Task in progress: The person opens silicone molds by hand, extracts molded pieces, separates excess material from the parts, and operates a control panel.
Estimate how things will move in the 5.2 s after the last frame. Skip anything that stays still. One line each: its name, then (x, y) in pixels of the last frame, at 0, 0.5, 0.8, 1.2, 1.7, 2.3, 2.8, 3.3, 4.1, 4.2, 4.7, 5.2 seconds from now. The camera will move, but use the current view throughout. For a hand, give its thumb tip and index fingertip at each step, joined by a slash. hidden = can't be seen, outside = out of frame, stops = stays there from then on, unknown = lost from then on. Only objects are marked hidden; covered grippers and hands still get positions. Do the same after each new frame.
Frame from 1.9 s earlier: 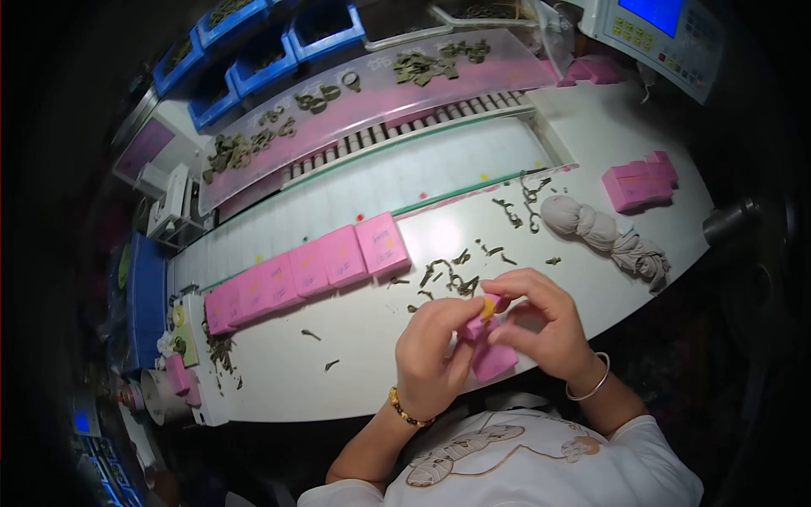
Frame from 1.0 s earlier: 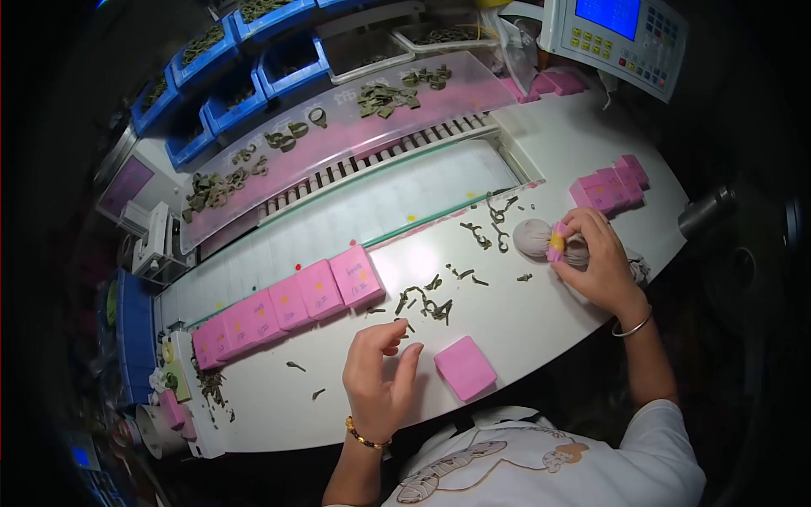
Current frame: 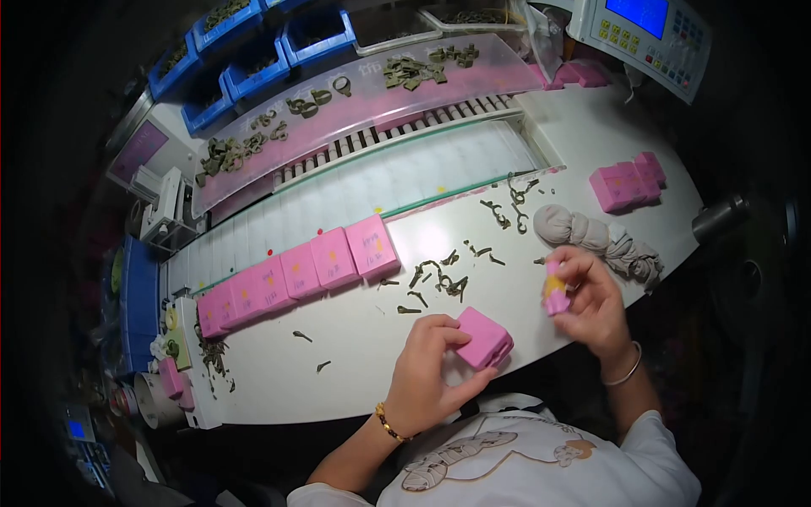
pink silicone mold: (482, 338) (455, 325) (465, 330) (468, 331) (475, 332) (476, 331) (477, 334) (448, 323) (199, 251) (204, 239) (176, 261) (176, 261)
pink and yellow mold core: (555, 289) (485, 346) (518, 338) (492, 347) (495, 344) (495, 342) hidden hidden hidden hidden hidden hidden
pink silicone mold: (371, 247) (371, 247) (371, 247) (371, 247) (371, 247) (371, 247) (371, 247) (371, 247) (371, 247) (371, 247) (372, 248) (444, 307)
left hand: (483, 371)/(466, 337) (455, 344)/(459, 331) (495, 362)/(468, 335) (496, 358)/(466, 340) (503, 362)/(484, 348) (502, 360)/(488, 346) (491, 374)/(495, 356) (452, 343)/(437, 321) (272, 234)/(249, 228) (254, 231)/(235, 227) (264, 226)/(242, 217) (452, 339)/(437, 291)
right hand: (552, 322)/(560, 275) (482, 369)/(479, 322) (510, 364)/(519, 327) (477, 354)/(486, 319) (482, 363)/(502, 318) (480, 359)/(498, 317) (471, 364)/(492, 308) (479, 337)/(471, 302) (445, 293)/(444, 255) (441, 286)/(439, 246) (391, 271)/(362, 218) (474, 334)/(446, 316)

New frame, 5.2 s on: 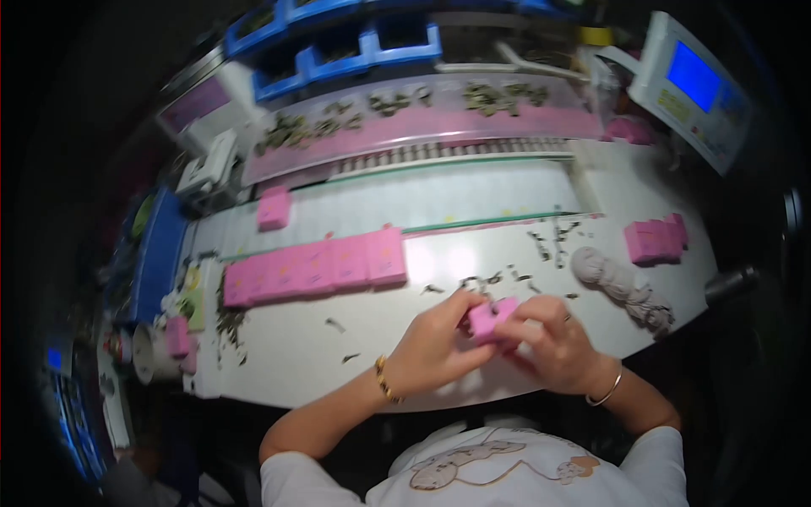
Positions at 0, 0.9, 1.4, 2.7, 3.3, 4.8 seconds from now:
pink silicone mold: (492, 319) (493, 336) (494, 346) (498, 346) (496, 332) (506, 363)
dark green molded ring: hidden (495, 334) (496, 340) (519, 273) stops
pink and yellow mold core half: hidden hidden (505, 341) (519, 283) (519, 283) (510, 283)
knotted white cloth pouch: (621, 286) (621, 286) (621, 286) (621, 286) (611, 281) (625, 270)
left hand: (493, 350)/(487, 304) (468, 336)/(470, 320) (493, 375)/(484, 340) (499, 379)/(496, 332) (495, 378)/(493, 301) (500, 312)/(488, 277)
right hand: (512, 349)/(499, 326) (508, 361)/(505, 352) (505, 396)/(508, 382) (515, 296)/(518, 261) (611, 290)/(593, 259) (512, 295)/(511, 256)

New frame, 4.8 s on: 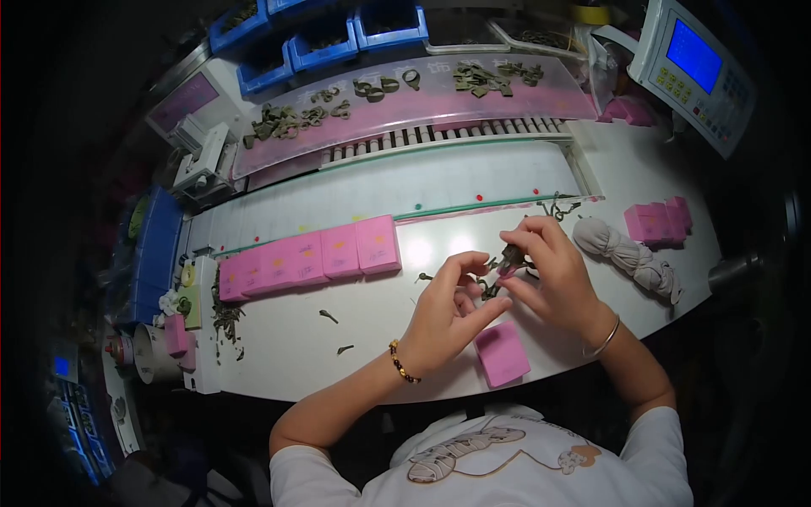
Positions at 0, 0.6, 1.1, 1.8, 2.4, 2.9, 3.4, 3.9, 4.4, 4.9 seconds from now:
dark green molded ring: (513, 255) (502, 271) (520, 298) (529, 279) (519, 277) (506, 280) (504, 283) (488, 275) hidden hidden
pink and yellow mold core half: (506, 270) (483, 275) (503, 307) (480, 300) hidden hidden hidden hidden (382, 101) (488, 291)
pink and yellow mold core half: hidden (540, 267) (545, 274) (553, 284) (548, 285) (546, 290) (548, 296) (541, 286) (551, 270) (533, 288)
left hand: (495, 300)/(482, 264) (494, 287)/(496, 262) (507, 323)/(504, 294) (510, 304)/(510, 294) (497, 295)/(495, 263) (492, 291)/(492, 267) (487, 286)/(492, 264) (476, 286)/(473, 273) (394, 78)/(375, 66) (492, 306)/(490, 275)
right hand: (508, 282)/(506, 242) (548, 266)/(532, 246) (519, 305)/(512, 296) (521, 298)/(514, 263) (527, 281)/(513, 246) (519, 280)/(514, 266) (511, 293)/(524, 282) (503, 291)/(511, 273) (546, 273)/(543, 250) (538, 296)/(533, 276)

